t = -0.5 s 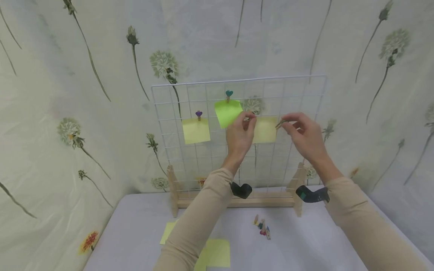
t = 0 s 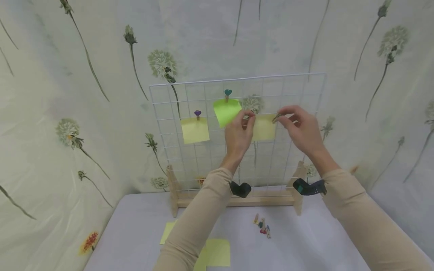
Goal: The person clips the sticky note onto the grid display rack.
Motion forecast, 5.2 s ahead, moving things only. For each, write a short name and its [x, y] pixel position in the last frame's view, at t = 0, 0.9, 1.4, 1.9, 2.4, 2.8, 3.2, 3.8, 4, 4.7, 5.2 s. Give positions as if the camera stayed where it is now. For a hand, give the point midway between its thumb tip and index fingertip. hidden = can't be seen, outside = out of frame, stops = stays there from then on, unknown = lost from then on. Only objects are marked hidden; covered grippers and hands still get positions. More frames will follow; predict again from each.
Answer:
wooden clip with teal heart: [277, 118] [275, 113] [272, 112] [268, 111] [264, 111] stops
right hand: [285, 116] [284, 112] [280, 110] [277, 109] [272, 109] stops

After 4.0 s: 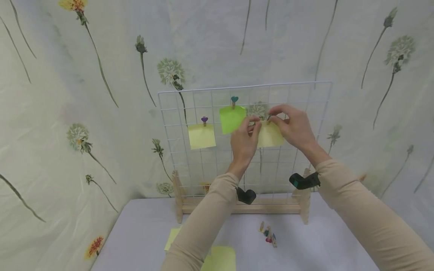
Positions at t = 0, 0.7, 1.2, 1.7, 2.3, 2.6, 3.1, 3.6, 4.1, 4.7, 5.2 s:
left hand: [267, 122] [267, 122] [267, 123] [264, 127] [261, 131] [260, 133] [254, 138] [245, 142] [239, 149] [235, 155] [234, 164]
right hand: [277, 116] [276, 114] [275, 114] [277, 113] [281, 113] [283, 117] [284, 132] [282, 150] [283, 162] [283, 174] [282, 182]

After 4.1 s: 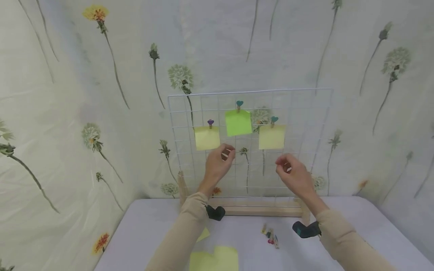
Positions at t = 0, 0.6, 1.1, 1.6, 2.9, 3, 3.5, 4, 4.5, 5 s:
left hand: [242, 150] [239, 156] [237, 165] [238, 175] [238, 205] [237, 207] [235, 215] [234, 221] [235, 223] [234, 227]
right hand: [284, 163] [285, 175] [283, 183] [283, 190] [284, 208] [284, 209] [285, 215] [286, 223] [287, 226] [287, 228]

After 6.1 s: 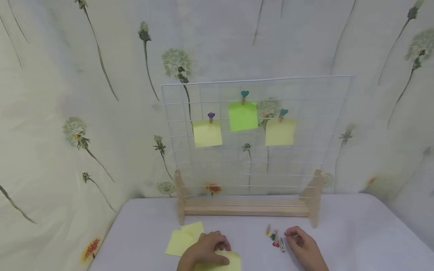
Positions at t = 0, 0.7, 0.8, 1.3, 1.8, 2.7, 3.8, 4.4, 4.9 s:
pale yellow sticky note: [229, 262] [231, 265] [230, 265] [228, 258] [225, 243] [223, 231] [216, 219] [215, 217] [215, 216]
left hand: [237, 251] [235, 251] [235, 252] [234, 239] [229, 225] [220, 216] [214, 205] stops
right hand: [291, 231] [292, 231] [292, 231] [293, 231] [292, 229] [291, 229] [286, 233] [284, 237] [284, 236]

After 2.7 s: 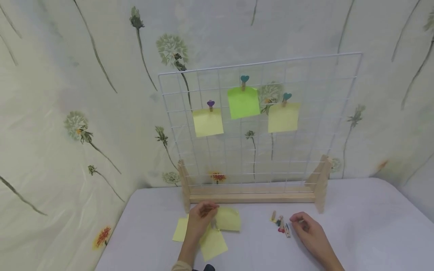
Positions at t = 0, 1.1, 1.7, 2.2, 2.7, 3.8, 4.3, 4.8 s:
pale yellow sticky note: [228, 219] [221, 208] [220, 206] [220, 204] [220, 200] [214, 183] [213, 180] [212, 176]
wooden clip with blue heart: [288, 230] [288, 230] [286, 230] [287, 230] [287, 229] [286, 227] [286, 226] [294, 220]
left hand: [225, 204] [218, 194] [217, 192] [217, 192] [217, 188] [212, 173] [211, 170] [211, 166]
right hand: [296, 217] [292, 220] [289, 224] [289, 224] [289, 223] [291, 224] [292, 222] [298, 215]

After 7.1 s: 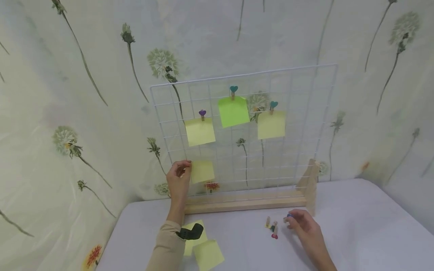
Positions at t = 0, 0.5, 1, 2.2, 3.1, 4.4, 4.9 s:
wooden clip with blue heart: [288, 218] [272, 213] [266, 202] [240, 182] [225, 175] [218, 162] [210, 159]
right hand: [295, 213] [282, 208] [274, 200] [248, 180] [234, 174] [227, 161] [219, 157]

